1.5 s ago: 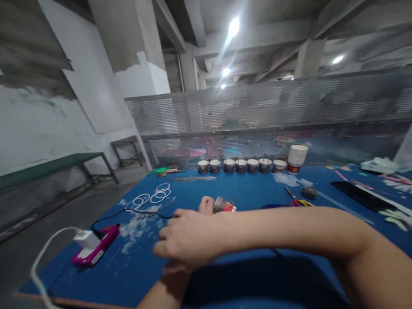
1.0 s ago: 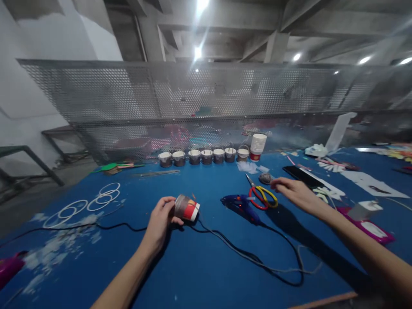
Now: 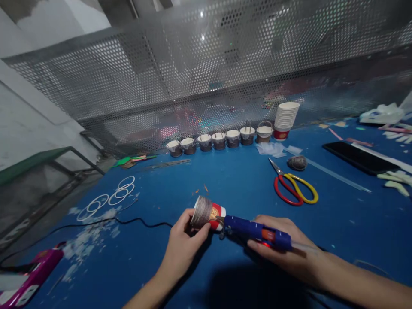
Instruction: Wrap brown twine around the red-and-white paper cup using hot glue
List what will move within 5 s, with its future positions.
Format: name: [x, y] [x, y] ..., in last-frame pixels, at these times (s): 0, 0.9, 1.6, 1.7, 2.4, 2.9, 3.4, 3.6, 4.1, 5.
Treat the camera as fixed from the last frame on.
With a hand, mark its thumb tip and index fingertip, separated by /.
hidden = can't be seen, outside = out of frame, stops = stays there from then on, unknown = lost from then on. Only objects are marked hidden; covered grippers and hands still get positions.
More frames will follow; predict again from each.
red-and-white paper cup partly wrapped in twine: [209, 215] [211, 215] [214, 215] [213, 215] [216, 218] [216, 218] [216, 221] [216, 222] [217, 225] [219, 222]
blue hot glue gun: [256, 233] [253, 241] [254, 249] [254, 249] [258, 247] [259, 246] [265, 232] [264, 240] [270, 224] [258, 255]
left hand: [210, 223]/[207, 219] [213, 227]/[214, 225] [212, 229]/[214, 230] [212, 229]/[213, 230] [211, 230]/[213, 230] [211, 230]/[215, 230] [210, 233]/[217, 230] [210, 234]/[217, 230] [210, 237]/[218, 234] [214, 233]/[217, 224]
right hand: [249, 239]/[257, 245] [253, 250]/[254, 254] [258, 255]/[258, 259] [257, 255]/[258, 258] [257, 255]/[260, 259] [256, 251]/[262, 257] [255, 242]/[273, 251] [255, 246]/[271, 254] [258, 235]/[271, 244] [267, 266]/[267, 269]

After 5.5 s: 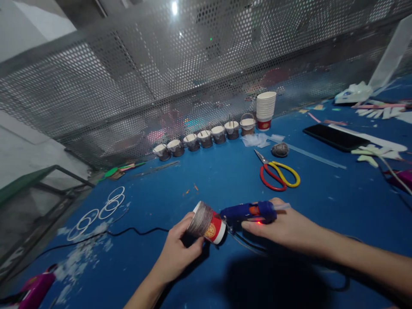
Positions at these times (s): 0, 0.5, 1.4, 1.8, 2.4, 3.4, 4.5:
red-and-white paper cup partly wrapped in twine: [208, 223] [206, 227] [180, 211] [177, 215] [198, 230] [200, 232] [202, 235]
blue hot glue gun: [248, 214] [249, 205] [247, 194] stops
loose strand of brown twine: [251, 247] [251, 247] [251, 247] [227, 247] [232, 247] [232, 246] [237, 248]
left hand: [202, 235]/[207, 231] [201, 238]/[208, 229] [182, 226]/[182, 219] [182, 230]/[183, 235] [200, 235]/[202, 235] [199, 241]/[201, 237] [186, 228]/[194, 236]
right hand: [242, 224]/[255, 234] [244, 213]/[241, 218] [234, 225]/[234, 209] [199, 234]/[200, 224] [209, 222]/[207, 228] stops

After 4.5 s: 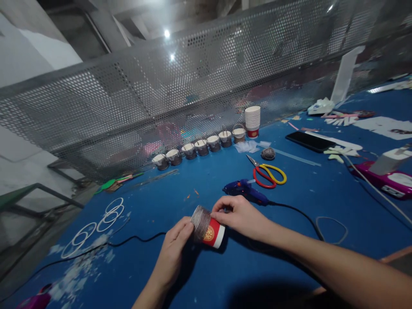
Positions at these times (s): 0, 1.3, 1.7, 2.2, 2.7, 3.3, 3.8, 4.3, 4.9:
red-and-white paper cup partly wrapped in twine: [207, 228] [210, 225] [210, 227] [209, 226] [210, 230] [205, 230] [194, 215] [197, 214] [205, 218]
blue hot glue gun: [245, 190] [245, 190] [245, 190] [245, 190] [245, 190] [245, 190] [245, 190] [238, 190] [242, 227]
loose strand of brown twine: [238, 239] [240, 238] [240, 239] [244, 241] [253, 246] [253, 247] [269, 258] stops
left hand: [194, 222]/[200, 230] [198, 232]/[201, 243] [197, 226]/[203, 237] [203, 229]/[204, 233] [212, 235]/[207, 233] [208, 235]/[203, 237] [197, 223]/[195, 224] [201, 225]/[199, 221] [209, 230]/[207, 231]
right hand: [213, 216]/[212, 220] [214, 215]/[214, 218] [213, 217]/[214, 219] [212, 218]/[216, 220] [212, 219]/[218, 222] [212, 218]/[217, 224] [260, 254]/[255, 249] [240, 198]/[242, 197] [243, 235]/[253, 239]

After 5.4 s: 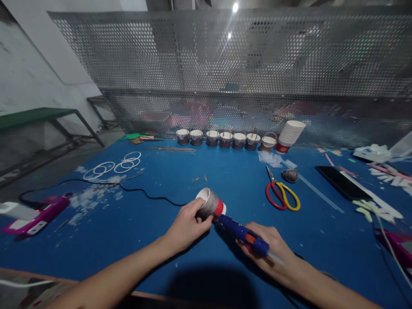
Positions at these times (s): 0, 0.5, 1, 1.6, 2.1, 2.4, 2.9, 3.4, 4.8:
blue hot glue gun: [243, 234] [245, 235] [246, 236] [249, 233] [253, 227] [253, 230] [257, 218] [257, 218] [254, 191]
left hand: [209, 216]/[206, 218] [209, 217]/[205, 219] [208, 218]/[206, 218] [207, 219]/[208, 218] [205, 220]/[210, 217] [205, 220]/[210, 219] [205, 221]/[209, 223] [204, 221]/[209, 223] [206, 209]/[208, 204]
right hand: [243, 241]/[243, 246] [246, 240]/[246, 246] [247, 240]/[247, 247] [248, 238]/[250, 247] [248, 233]/[256, 243] [249, 235]/[256, 244] [251, 224]/[260, 240] [251, 223]/[255, 239] [249, 194]/[251, 196]

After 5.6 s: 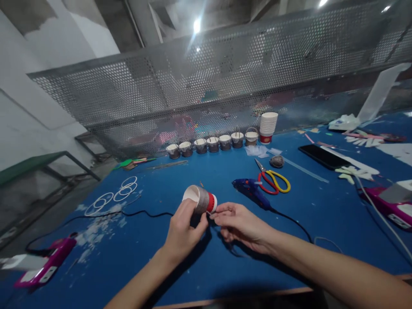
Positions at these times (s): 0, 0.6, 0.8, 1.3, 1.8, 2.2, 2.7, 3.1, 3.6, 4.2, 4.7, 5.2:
red-and-white paper cup partly wrapped in twine: [200, 201] [217, 214] [218, 215] [218, 216] [219, 218] [219, 215] [220, 219] [220, 217] [220, 219] [219, 219] [214, 214] [211, 210]
loose strand of brown twine: [230, 244] [240, 235] [239, 234] [238, 233] [239, 232] [239, 232] [240, 233] [241, 233] [241, 233] [241, 235] [241, 237] [239, 227]
left hand: [202, 213]/[202, 218] [217, 216]/[214, 219] [217, 218]/[215, 221] [209, 211]/[210, 224] [209, 212]/[214, 219] [209, 220]/[209, 230] [212, 217]/[214, 221] [213, 220]/[213, 225] [215, 224]/[211, 226] [217, 227]/[214, 225] [214, 222]/[210, 220] [209, 217]/[207, 215]
right hand: [211, 223]/[215, 214] [225, 209]/[222, 213] [226, 211]/[223, 213] [226, 213]/[224, 214] [227, 212]/[225, 214] [226, 213]/[225, 215] [226, 212]/[225, 215] [227, 213]/[226, 216] [226, 213]/[226, 214] [224, 215]/[226, 216] [227, 224]/[226, 228] [274, 214]/[272, 213]

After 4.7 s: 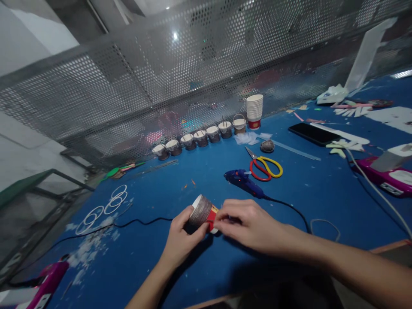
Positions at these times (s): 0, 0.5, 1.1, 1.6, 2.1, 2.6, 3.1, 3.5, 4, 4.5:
red-and-white paper cup partly wrapped in twine: [204, 214] [202, 210] [202, 208] [201, 204] [202, 204] [203, 205] [203, 207] [203, 208] [203, 210] [205, 205]
blue hot glue gun: [245, 182] [245, 182] [238, 181] [236, 214] [235, 218] [237, 216] [239, 210] [240, 211] [241, 209] [235, 226]
loose strand of brown twine: [232, 236] [229, 225] [229, 225] [229, 225] [229, 225] [229, 225] [229, 225] [229, 225] [229, 225] hidden
left hand: [206, 223]/[201, 221] [199, 218]/[198, 216] [200, 217]/[199, 213] [201, 213]/[200, 215] [203, 212]/[201, 216] [202, 214]/[202, 215] [202, 217]/[203, 216] [201, 218]/[203, 217] [201, 219]/[202, 217] [203, 216]/[203, 216]
right hand: [215, 225]/[216, 229] [264, 206]/[263, 204] [239, 188]/[240, 187] [233, 221]/[240, 223] [236, 224]/[239, 226] [234, 222]/[241, 224] [236, 220]/[244, 222] [236, 220]/[247, 222] [236, 219]/[248, 221] [237, 231]/[240, 231]

